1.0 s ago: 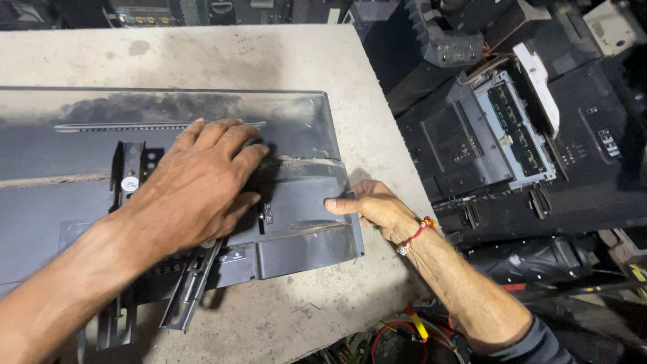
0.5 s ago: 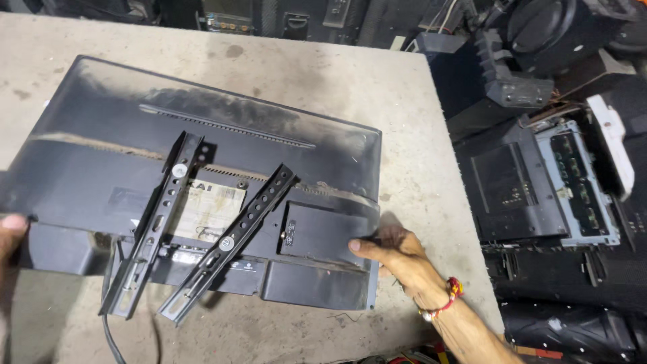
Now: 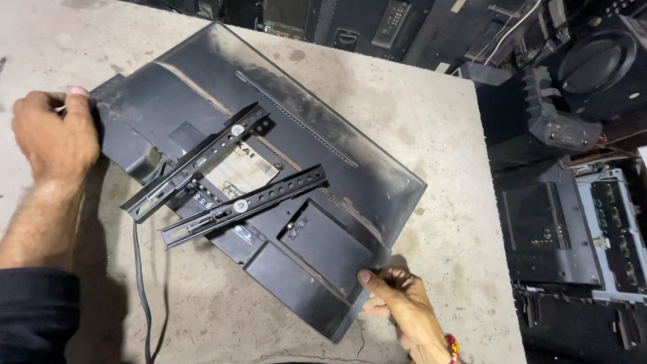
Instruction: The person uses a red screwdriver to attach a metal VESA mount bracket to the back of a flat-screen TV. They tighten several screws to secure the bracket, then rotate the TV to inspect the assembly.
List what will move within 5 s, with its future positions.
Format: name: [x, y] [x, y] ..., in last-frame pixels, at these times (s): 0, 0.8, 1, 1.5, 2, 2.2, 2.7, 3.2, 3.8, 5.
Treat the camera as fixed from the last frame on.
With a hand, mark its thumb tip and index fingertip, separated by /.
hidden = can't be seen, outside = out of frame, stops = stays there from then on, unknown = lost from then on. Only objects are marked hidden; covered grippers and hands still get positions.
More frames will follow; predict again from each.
black flat-screen TV with attached mount brackets: [253, 177] [255, 169] [255, 169] [255, 169] [255, 169] [255, 169] [255, 169] [255, 169] [261, 176] [277, 182]
left hand: [80, 75]/[68, 88] [53, 123]/[26, 103] [93, 183]/[52, 155] [140, 300]/[123, 291] [197, 288]/[194, 288] [187, 288]/[186, 288] [182, 289]/[177, 292] [200, 292]/[187, 289] [288, 306]/[222, 234] [277, 290]/[249, 260]
right hand: [364, 275]/[368, 282] [400, 300]/[405, 293] [400, 298]/[411, 292] [379, 287]/[394, 281] [376, 281]/[393, 272] [370, 284]/[387, 276] [355, 276]/[370, 265] [365, 274]/[382, 269] [378, 291]/[393, 281] [383, 272]/[397, 265]

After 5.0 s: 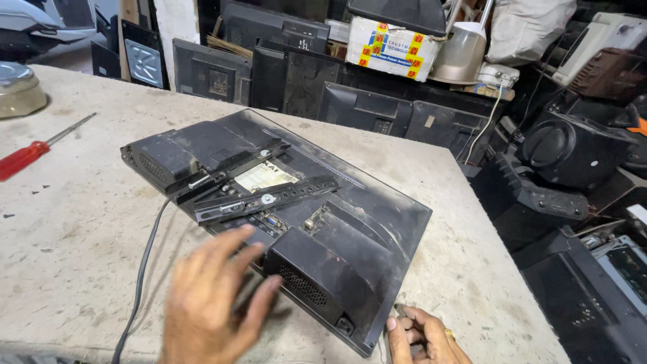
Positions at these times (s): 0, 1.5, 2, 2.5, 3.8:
black flat-screen TV with attached mount brackets: [283, 190] [283, 187] [295, 195] [318, 208] [300, 214]
left hand: [275, 282]/[251, 239] [244, 245]/[233, 209] [289, 271]/[272, 239] [340, 294]/[329, 270] [189, 191]/[163, 196]

